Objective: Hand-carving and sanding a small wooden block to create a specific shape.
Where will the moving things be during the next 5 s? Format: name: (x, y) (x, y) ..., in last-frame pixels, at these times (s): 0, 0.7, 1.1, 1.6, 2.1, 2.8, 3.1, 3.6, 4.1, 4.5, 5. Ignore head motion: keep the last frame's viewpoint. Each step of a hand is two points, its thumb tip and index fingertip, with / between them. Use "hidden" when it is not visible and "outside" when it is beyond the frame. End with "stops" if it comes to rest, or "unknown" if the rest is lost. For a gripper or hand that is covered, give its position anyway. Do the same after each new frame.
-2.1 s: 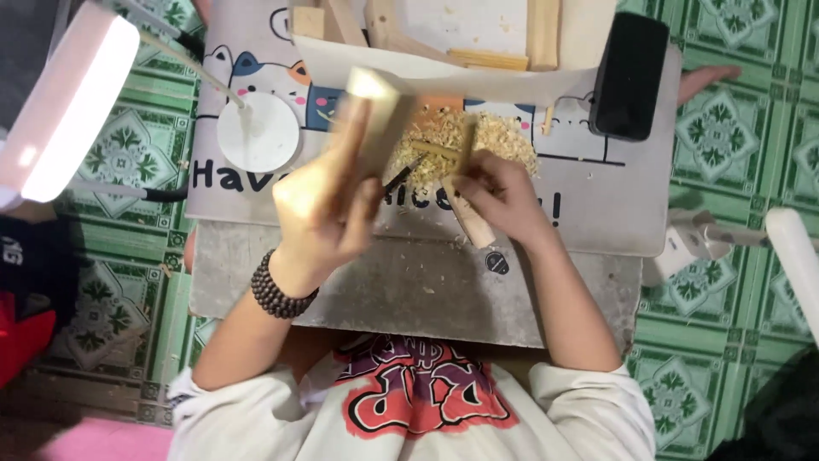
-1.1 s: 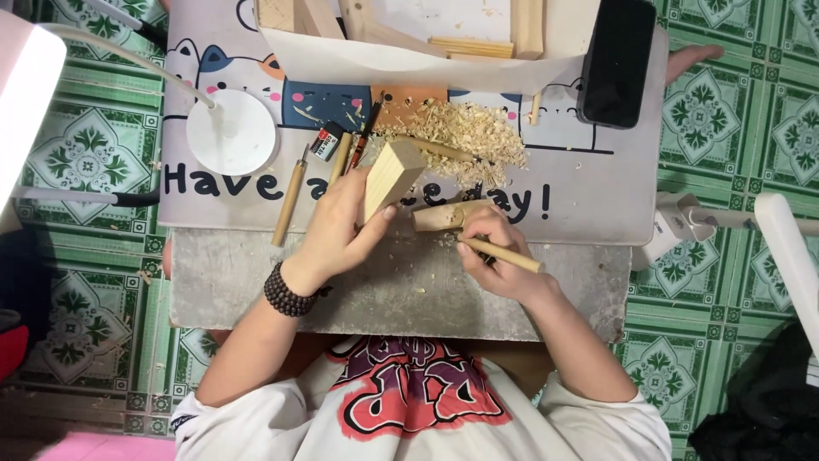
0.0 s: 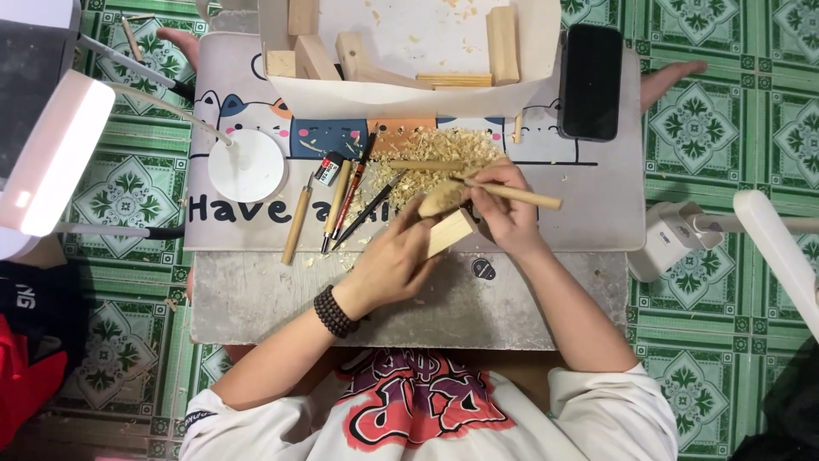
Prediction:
rectangular wooden block: (447, 233) (412, 210) (415, 219) (407, 212) (388, 185) (366, 186) (374, 189) (378, 188) (379, 188) (381, 178) (464, 217)
wooden-handled chisel: (509, 193) (503, 201) (492, 212) (497, 198) (501, 215) (492, 186) (484, 196) (482, 191) (479, 191) (460, 187) hidden
cylindrical wooden carving piece: (448, 196) (454, 176) (452, 180) (452, 207) (437, 200) (431, 200) (418, 197) stops
left hand: (442, 256)/(436, 224) (414, 237)/(416, 216) (415, 244)/(414, 216) (407, 236)/(410, 204) (391, 213)/(394, 192) (367, 207)/(376, 188) (375, 210)/(385, 192) (378, 211)/(389, 191) (378, 210)/(387, 189) (381, 203)/(376, 153) (443, 232)/(459, 195)
right hand: (474, 188)/(476, 181) (472, 195)/(464, 187) (468, 208)/(457, 196) (474, 195)/(473, 182) (472, 208)/(464, 201) (457, 184)/(455, 183) (453, 192)/(451, 196) (452, 189)/(451, 192) (449, 190)/(449, 191) (430, 186)/(436, 190) (453, 207)/(435, 195)

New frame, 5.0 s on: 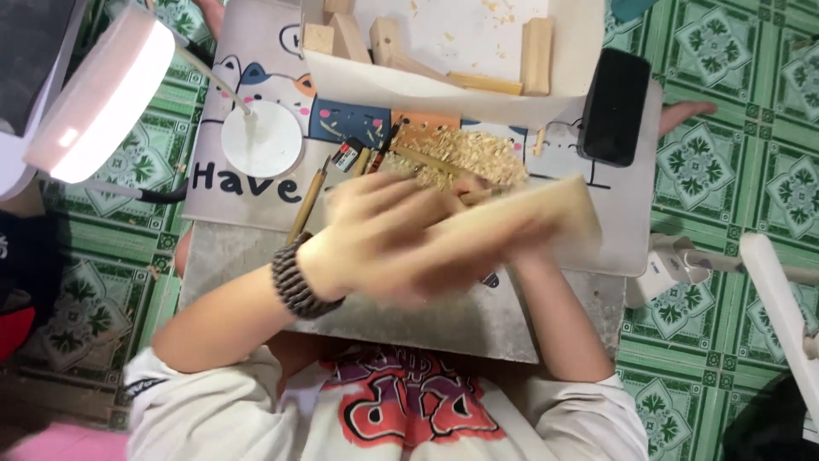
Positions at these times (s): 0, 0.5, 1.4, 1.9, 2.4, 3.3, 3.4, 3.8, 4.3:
rectangular wooden block: (512, 228) (505, 213) (598, 258) (557, 240) (409, 154) (420, 169) stops
wooden-handled chisel: hidden hidden hidden hidden (484, 228) (498, 211) (499, 206) (489, 210) (498, 201)
left hand: (486, 240)/(513, 206) (503, 241)/(509, 211) (564, 237)/(620, 243) (482, 227)/(479, 242) (403, 178)/(393, 119) (418, 188)/(419, 138) (414, 187)/(416, 139) stops
right hand: (467, 218)/(450, 205) (474, 221)/(463, 212) (487, 220)/(482, 216) (483, 220)/(480, 219) (452, 216)/(452, 211) (464, 203)/(460, 198) (463, 199)/(460, 194) (456, 202)/(452, 197) (460, 200)/(460, 191)

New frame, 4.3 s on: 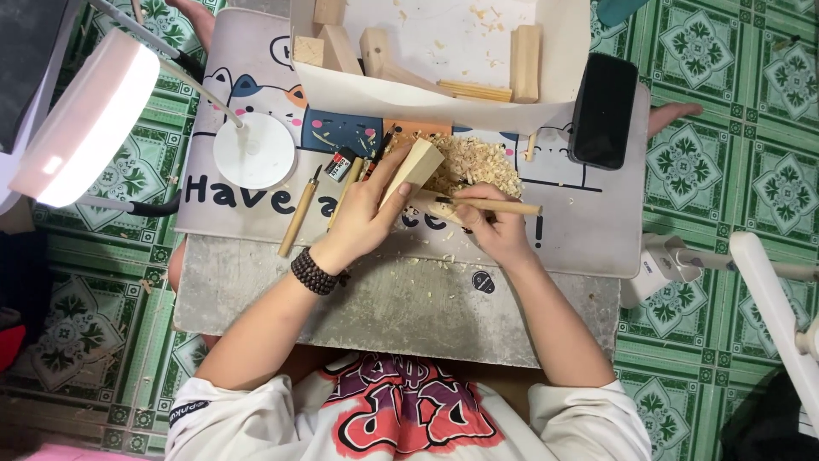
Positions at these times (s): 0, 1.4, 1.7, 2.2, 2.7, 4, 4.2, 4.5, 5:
rectangular wooden block: (413, 172) (402, 168) (401, 162) (527, 239) (478, 205) (456, 167) (443, 165) (361, 126) (384, 162)
wooden-handled chisel: (493, 205) (470, 202) (465, 212) hidden hidden hidden hidden (434, 153) (472, 151)
left hand: (410, 186)/(416, 145) (397, 180)/(400, 142) (392, 181)/(399, 133) (480, 294)/(518, 241) (467, 227)/(504, 178) (435, 194)/(475, 148) (438, 194)/(455, 156) (361, 158)/(373, 100) (377, 188)/(393, 143)
right hand: (455, 203)/(455, 195) (434, 199)/(439, 203) (427, 207)/(433, 209) (440, 227)/(445, 204) (453, 235)/(455, 211) (444, 206)/(444, 195) (440, 204)/(451, 213) (415, 194)/(437, 214) (433, 176)/(437, 193)

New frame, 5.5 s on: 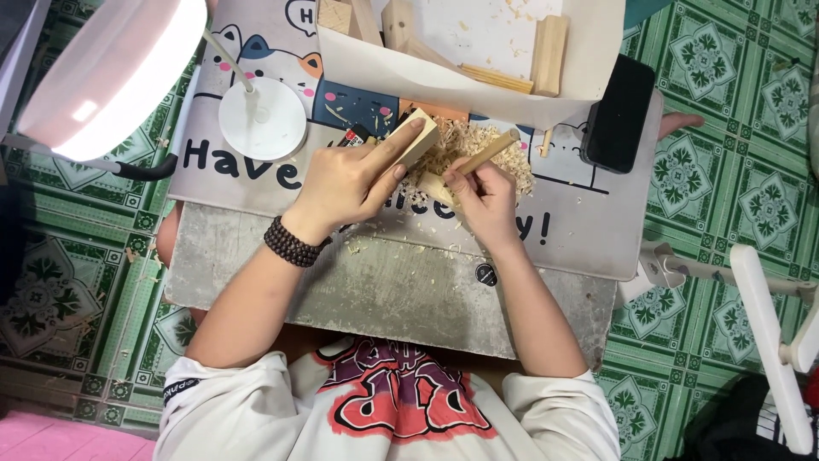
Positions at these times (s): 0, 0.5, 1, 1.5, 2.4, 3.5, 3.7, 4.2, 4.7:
rectangular wooden block: (409, 143) (413, 142) (409, 137) (476, 153) (479, 113) (381, 122) (381, 120) (394, 120) (388, 139)
wooden-handled chisel: (484, 155) (462, 172) (469, 170) hidden hidden (468, 126) (492, 127) (493, 209) (490, 232)
cylindrical wooden carving piece: (440, 191) (440, 191) (440, 191) (440, 191) (440, 191) (440, 191) (440, 191) (440, 191) (473, 185)
black craft knife: (377, 196) (377, 196) (377, 196) (377, 196) (377, 196) (377, 196) (377, 196) (399, 183) (420, 169)
left hand: (400, 169)/(422, 121) (400, 171)/(422, 122) (392, 168)/(413, 115) (465, 202)/(495, 148) (478, 140)/(513, 72) (381, 148)/(398, 103) (384, 149)/(401, 108) (403, 176)/(390, 164) (445, 180)/(431, 156)
right hand: (444, 170)/(447, 172) (434, 178)/(440, 174) (435, 178)/(441, 172) (444, 182)/(450, 193) (445, 181)/(455, 191) (428, 157)/(447, 181) (442, 144)/(453, 173) (478, 185)/(468, 174) (461, 202)/(503, 185)

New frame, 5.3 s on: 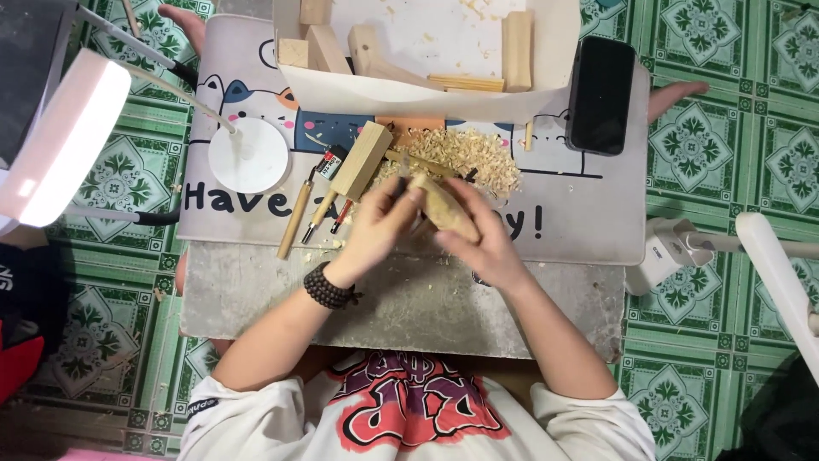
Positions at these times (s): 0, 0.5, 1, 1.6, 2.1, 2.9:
cylindrical wooden carving piece: (444, 209) (471, 207) (470, 205) stops
black craft knife: (398, 190) (430, 219) stops
left hand: (420, 189)/(424, 197) (435, 223)/(434, 216) (434, 225)/(434, 220) (435, 222)/(437, 222) (433, 219)/(437, 225) (429, 225)/(429, 216)
right hand: (432, 233)/(438, 177) (455, 220)/(473, 189) (453, 221)/(465, 181) (451, 216)/(466, 191) (448, 216)/(453, 191) (444, 217)/(457, 182)

